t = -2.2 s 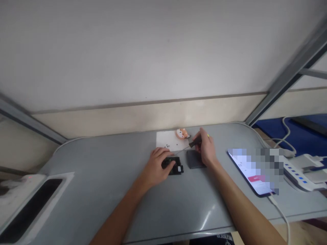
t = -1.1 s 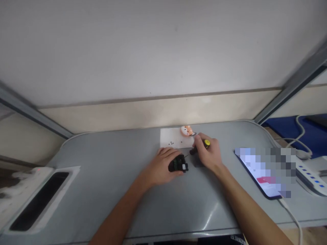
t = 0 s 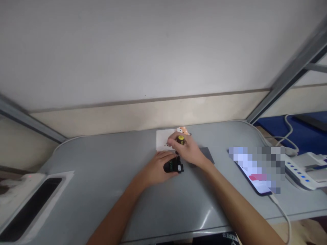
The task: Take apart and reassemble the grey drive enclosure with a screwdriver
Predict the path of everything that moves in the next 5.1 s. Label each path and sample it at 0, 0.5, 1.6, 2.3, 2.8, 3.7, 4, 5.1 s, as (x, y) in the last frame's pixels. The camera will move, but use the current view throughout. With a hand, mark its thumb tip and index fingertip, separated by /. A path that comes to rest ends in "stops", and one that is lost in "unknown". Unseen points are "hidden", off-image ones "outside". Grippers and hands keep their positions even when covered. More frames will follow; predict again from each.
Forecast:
black and yellow screwdriver: (179, 142) (185, 145) (186, 143) (184, 146) (186, 145) (192, 131) (189, 134) (182, 140)
left hand: (177, 174)/(179, 158) (179, 171)/(178, 164) (178, 171)/(179, 164) (178, 170)/(179, 164) (178, 170)/(179, 164) (165, 151)/(168, 154) (167, 152)/(168, 149) (157, 151)/(162, 152)
right hand: (170, 140)/(175, 147) (186, 135)/(185, 141) (192, 129)/(187, 136) (188, 135)/(186, 141) (187, 135)/(185, 139) (197, 125)/(194, 128) (197, 125)/(192, 130) (188, 131)/(184, 134)

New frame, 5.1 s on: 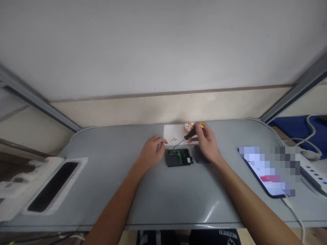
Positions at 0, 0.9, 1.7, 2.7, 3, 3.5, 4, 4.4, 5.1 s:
black and yellow screwdriver: (191, 134) (188, 136) (177, 136) (177, 137) (179, 137) (182, 136) (182, 135) (183, 136) (179, 134)
left hand: (164, 144)/(168, 145) (167, 150)/(172, 153) stops
right hand: (197, 125)/(192, 128) (192, 128)/(188, 131) (174, 125)/(176, 133) (180, 126)/(174, 129) (177, 129)/(176, 133) (179, 127)/(181, 130) (186, 122)/(182, 127) (182, 125)/(182, 129) (184, 123)/(179, 127)

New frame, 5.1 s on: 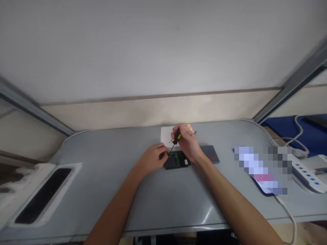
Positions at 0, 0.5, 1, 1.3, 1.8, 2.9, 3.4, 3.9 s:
black and yellow screwdriver: (177, 137) (179, 138) (212, 156) (205, 156) (189, 157) (194, 136) (195, 141) (195, 142)
drive enclosure base with green circuit board: (176, 160) (176, 159) (178, 159) (180, 159) (177, 161) (181, 156) stops
grey enclosure cover: (207, 154) (207, 154) (204, 155) (196, 157) (178, 158) (181, 150) stops
left hand: (165, 153)/(170, 155) (166, 155)/(171, 155) (169, 169)/(172, 150) (173, 168)/(175, 149) (173, 171)/(176, 149) (171, 149)/(168, 160) (165, 150)/(169, 148) (171, 159)/(174, 154)
right hand: (181, 126)/(176, 130) (183, 125)/(174, 126) (213, 166)/(201, 149) (205, 167)/(193, 153) (186, 166)/(177, 151) (199, 127)/(193, 134) (199, 130)/(195, 139) (198, 131)/(194, 141)

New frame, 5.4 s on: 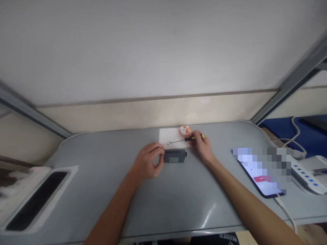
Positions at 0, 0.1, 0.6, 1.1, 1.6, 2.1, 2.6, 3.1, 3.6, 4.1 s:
black and yellow screwdriver: (191, 138) (195, 137) (204, 138) (204, 138) (204, 139) (203, 138) (191, 137) (189, 137) (199, 133) (205, 133)
drive enclosure base with green circuit board: (174, 157) (174, 157) (178, 157) (178, 157) (178, 157) (179, 156) (178, 157) (174, 159) (180, 161) (183, 161)
grey enclosure cover: (175, 152) (175, 152) (178, 153) (178, 153) (179, 153) (179, 152) (178, 154) (174, 154) (181, 169) (185, 167)
left hand: (162, 156)/(165, 158) (162, 156)/(165, 157) (177, 156)/(181, 155) (176, 156)/(181, 156) (178, 156)/(182, 155) (178, 156)/(183, 155) (176, 158)/(183, 157) (166, 161)/(167, 154) (172, 155)/(174, 155) (175, 170)/(177, 159)
right hand: (194, 130)/(191, 137) (199, 128)/(194, 135) (207, 124)/(204, 136) (206, 125)/(204, 137) (207, 124)/(204, 136) (206, 124)/(203, 136) (196, 128)/(191, 136) (193, 130)/(188, 136) (206, 124)/(199, 131) (212, 123)/(204, 131)

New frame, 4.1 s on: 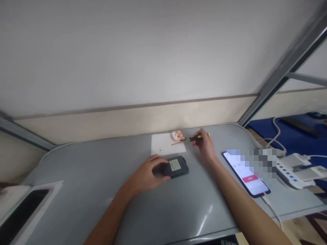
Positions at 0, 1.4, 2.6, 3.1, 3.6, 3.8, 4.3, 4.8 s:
black and yellow screwdriver: (195, 138) (187, 146) (196, 142) stops
grey enclosure cover: (177, 174) (173, 166) stops
left hand: (167, 177)/(170, 165) (164, 169)/(165, 165) (170, 165)/(173, 161) (170, 165)/(174, 160) stops
right hand: (201, 128)/(195, 136) (190, 135)/(186, 144) (198, 131)/(197, 139) stops

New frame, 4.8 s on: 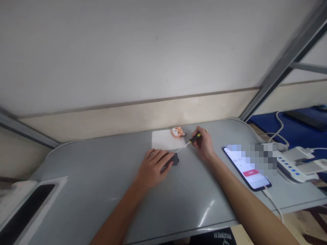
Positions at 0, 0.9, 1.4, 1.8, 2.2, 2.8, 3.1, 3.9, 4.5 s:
black and yellow screwdriver: (195, 138) (197, 135) (201, 134) (188, 143) stops
left hand: (170, 160)/(175, 155) (173, 162)/(178, 156) (164, 165)/(164, 157) (168, 167)/(166, 158) (165, 162)/(166, 157) (164, 158)/(165, 158) stops
right hand: (197, 126)/(195, 136) (199, 124)/(196, 134) (205, 122)/(200, 131) (190, 131)/(188, 142) stops

